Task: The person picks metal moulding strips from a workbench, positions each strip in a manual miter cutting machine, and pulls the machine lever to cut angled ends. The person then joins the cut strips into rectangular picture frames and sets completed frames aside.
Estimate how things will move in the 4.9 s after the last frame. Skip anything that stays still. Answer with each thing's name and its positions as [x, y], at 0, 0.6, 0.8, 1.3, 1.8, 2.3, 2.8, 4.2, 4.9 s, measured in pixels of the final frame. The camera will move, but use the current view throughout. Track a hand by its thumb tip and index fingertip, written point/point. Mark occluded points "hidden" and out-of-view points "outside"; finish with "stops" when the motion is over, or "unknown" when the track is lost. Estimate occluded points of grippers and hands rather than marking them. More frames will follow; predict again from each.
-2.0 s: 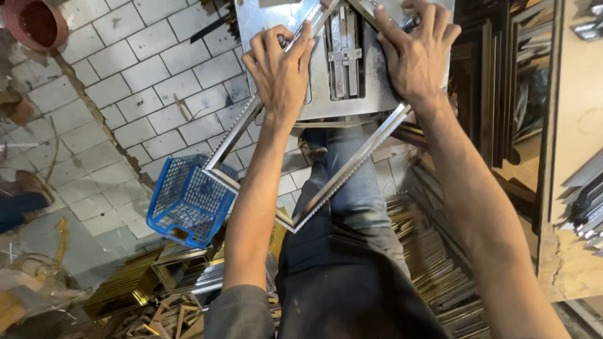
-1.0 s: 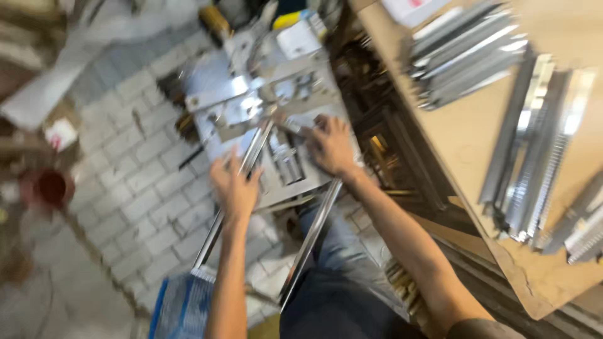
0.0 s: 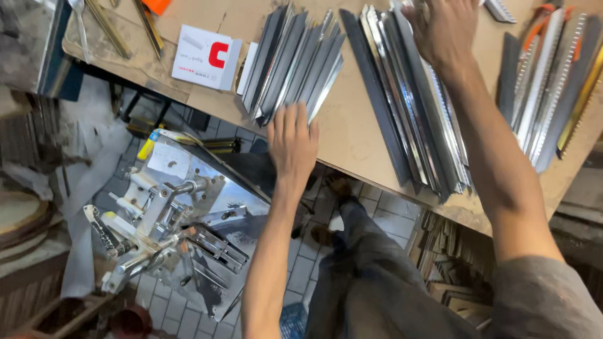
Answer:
silver rectangular picture frame: [415, 8] outside outside outside outside outside outside hidden hidden
short silver moulding strip: [309, 71] [275, 97] [245, 228] [193, 254] [195, 249] [197, 249] [211, 276] hidden hidden
long silver moulding strip: [435, 108] [465, 63] [346, 179] [264, 214] [267, 209] [268, 208] [289, 224] [344, 84] hidden
short silver moulding strip: hidden hidden hidden hidden hidden hidden hidden [253, 190] [199, 246]
long silver moulding strip: hidden hidden hidden hidden hidden hidden hidden [453, 101] [264, 206]
left hand: [316, 123]/[301, 103] [272, 152]/[260, 138] [255, 253]/[241, 239] [213, 253]/[200, 249] [213, 246]/[200, 243] [215, 249]/[203, 244] [229, 281]/[220, 280] [245, 221]/[239, 212] [209, 255]/[196, 250]
right hand: [412, 20]/[421, 2] [462, 88]/[470, 73] [348, 185]/[331, 173] [254, 214]/[243, 212] [235, 212]/[226, 207] [243, 214]/[229, 211] [326, 217]/[300, 209] [454, 118]/[460, 78] [239, 216]/[232, 211]

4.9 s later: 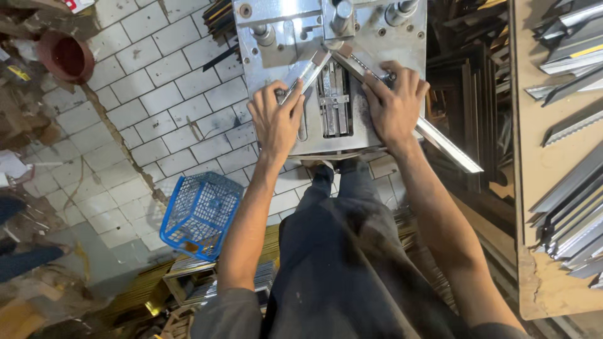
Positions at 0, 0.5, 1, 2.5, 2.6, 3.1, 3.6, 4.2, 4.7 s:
short silver moulding strip: hidden hidden hidden hidden hidden hidden [479, 59] [379, 90] hidden
long silver moulding strip: hidden hidden hidden hidden hidden [515, 137] [347, 192] [348, 205] [346, 192]
short silver moulding strip: [305, 77] [310, 76] [311, 81] [349, 209] [351, 217] [259, 198] [206, 251] [259, 224] [254, 221]
long silver moulding strip: [407, 111] [408, 112] [416, 119] [152, 166] [156, 165] [400, 177] [257, 169] [273, 125] [252, 152]
left hand: [302, 96]/[300, 78] [309, 90]/[306, 73] [307, 96]/[306, 78] [145, 164]/[197, 150] [144, 161]/[197, 150] [339, 166]/[341, 158] [245, 175]/[229, 171] [276, 135]/[277, 113] [310, 88]/[303, 78]
right hand: [369, 93]/[371, 82] [365, 82]/[367, 69] [368, 89]/[365, 74] [553, 108]/[575, 107] [577, 114]/[593, 115] [379, 144]/[370, 139] [452, 113]/[470, 88] [386, 101]/[384, 88] [375, 89]/[375, 87]

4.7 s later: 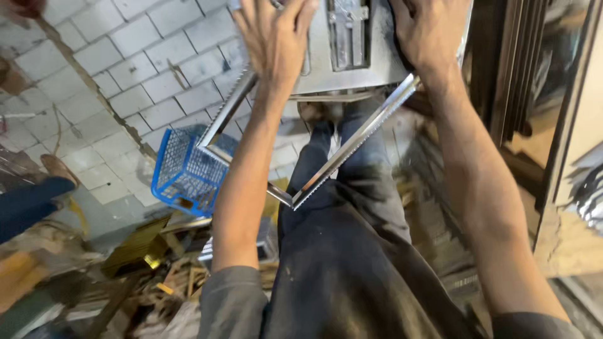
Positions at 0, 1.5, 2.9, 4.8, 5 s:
short silver moulding strip: hidden outside [246, 168] hidden hidden
long silver moulding strip: [356, 141] [342, 126] [242, 78] hidden hidden
short silver moulding strip: [247, 175] [224, 144] outside hidden hidden
long silver moulding strip: [240, 92] [267, 26] [351, 136] hidden hidden
left hand: [314, 3]/outside [257, 180]/[261, 177] [309, 1]/outside outside outside
right hand: [399, 6]/[399, 2] outside outside outside outside

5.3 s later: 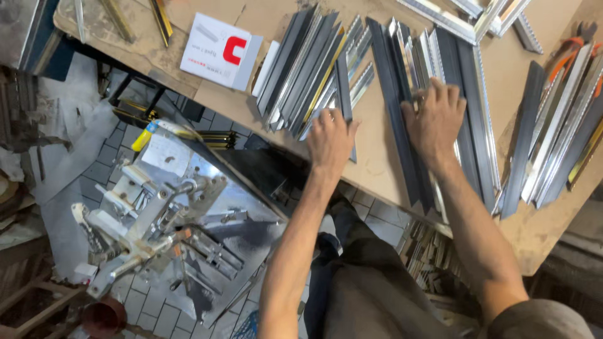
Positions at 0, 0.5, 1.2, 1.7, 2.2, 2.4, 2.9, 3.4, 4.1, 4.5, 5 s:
short silver moulding strip: [346, 99] [257, 202] [192, 245] [195, 244] [198, 243] [192, 246] [275, 28] hidden hidden hidden hidden
long silver moulding strip: [424, 118] [455, 87] [264, 216] [270, 217] [273, 214] [274, 217] [402, 85] [394, 90] stops
short silver moulding strip: hidden hidden hidden hidden hidden hidden hidden [344, 101] [205, 253] [200, 236] [197, 233]
long silver moulding strip: hidden hidden hidden hidden hidden hidden hidden [438, 145] [335, 214] [271, 209] [273, 206]
left hand: [350, 122]/[332, 112] [261, 231]/[248, 219] [211, 248]/[195, 243] [211, 248]/[199, 242] [210, 247]/[199, 240] [209, 254]/[197, 250] [288, 243]/[285, 239] [338, 132]/[329, 119] [213, 270]/[200, 267] [211, 245]/[197, 240] [207, 240]/[196, 238]
right hand: [403, 109]/[420, 91] [446, 96]/[447, 90] [239, 211]/[228, 207] [235, 213]/[229, 207] [232, 214]/[223, 208] [258, 226]/[239, 208] [400, 130]/[406, 108] [430, 118]/[438, 111] [300, 213]/[291, 206] [234, 214]/[224, 208] [229, 213]/[227, 206]

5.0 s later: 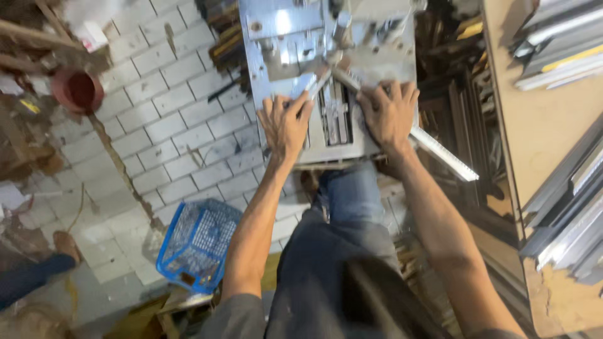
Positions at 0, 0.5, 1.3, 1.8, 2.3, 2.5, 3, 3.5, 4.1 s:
short silver moulding strip: hidden hidden hidden hidden outside [535, 95] [366, 97] [358, 89] [359, 89]
long silver moulding strip: outside outside outside outside [491, 163] [396, 192] [355, 201] [345, 202] [341, 200]
short silver moulding strip: [311, 89] [311, 97] [267, 211] [292, 215] [252, 221] [234, 264] [256, 249] [258, 235] [257, 235]
long silver moulding strip: [405, 127] [406, 131] [339, 184] [366, 177] [369, 211] [327, 254] [274, 143] [273, 141] [268, 147]
left hand: [311, 105]/[306, 92] [309, 111]/[304, 100] [338, 176]/[351, 166] [366, 163]/[370, 154] [364, 193]/[355, 185] [320, 233]/[308, 223] [287, 146]/[287, 125] [313, 107]/[307, 91] [310, 113]/[307, 100]
right hand: [358, 98]/[364, 91] [358, 102]/[364, 97] [388, 198]/[401, 178] outside [454, 167]/[456, 159] [478, 121]/[527, 109] [381, 118]/[378, 103] [366, 105]/[363, 92] [361, 103]/[360, 90]

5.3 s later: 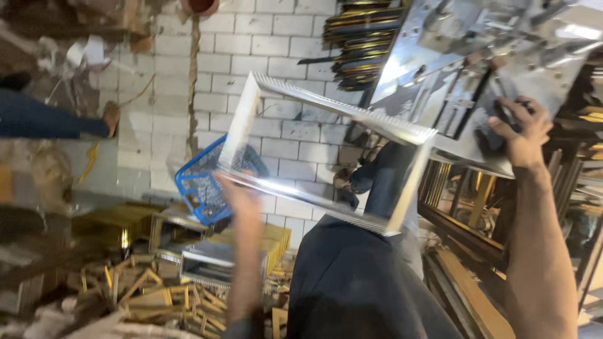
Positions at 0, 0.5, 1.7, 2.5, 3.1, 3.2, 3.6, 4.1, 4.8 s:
short silver moulding strip: [412, 184] [280, 176] [319, 184] hidden hidden hidden hidden hidden hidden
long silver moulding strip: [306, 200] [349, 129] [362, 117] [413, 137] hidden hidden hidden hidden hidden
short silver moulding strip: [238, 122] [470, 145] [485, 108] [481, 175] hidden hidden hidden hidden hidden
long silver moulding strip: [344, 108] [393, 212] [411, 203] [390, 222] hidden hidden hidden hidden hidden
short silver moulding strip: hidden hidden hidden hidden outside outside outside [468, 139] [452, 81]
long silver moulding strip: hidden hidden hidden hidden outside outside outside outside [532, 154]
left hand: [212, 173]/[229, 167] [479, 83]/[463, 93] [422, 105]/[427, 93] [347, 142]/[329, 134] outside outside outside [413, 150]/[422, 135] [424, 104]/[433, 88]
right hand: [488, 123]/[499, 102] [470, 141]/[496, 106] [484, 123]/[494, 115] [425, 221]/[430, 204] unknown

